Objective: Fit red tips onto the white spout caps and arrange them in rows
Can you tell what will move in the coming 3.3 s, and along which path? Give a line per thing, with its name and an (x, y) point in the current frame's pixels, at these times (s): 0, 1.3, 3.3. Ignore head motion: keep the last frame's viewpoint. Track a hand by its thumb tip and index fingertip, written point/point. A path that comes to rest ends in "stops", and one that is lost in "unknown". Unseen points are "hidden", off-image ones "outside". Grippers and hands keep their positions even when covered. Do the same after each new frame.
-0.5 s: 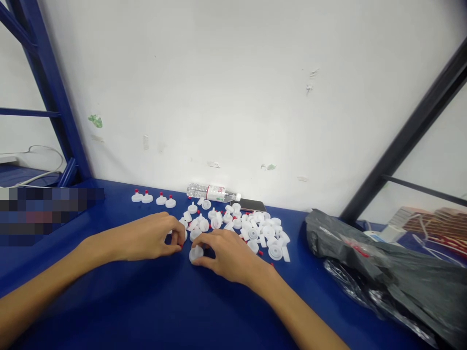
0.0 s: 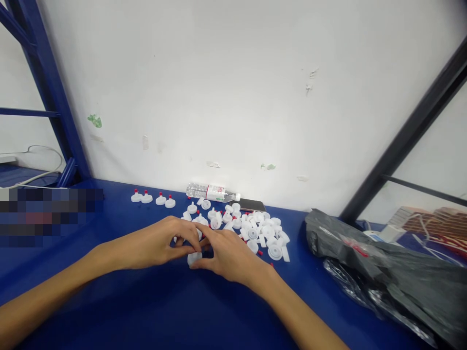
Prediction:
white spout cap: (194, 259) hidden (126, 196)
left hand: (196, 252)/(203, 258) (161, 179)/(158, 176) (130, 183)/(124, 180)
right hand: (192, 267)/(188, 226) (197, 267)/(195, 219) (215, 226)/(209, 227)

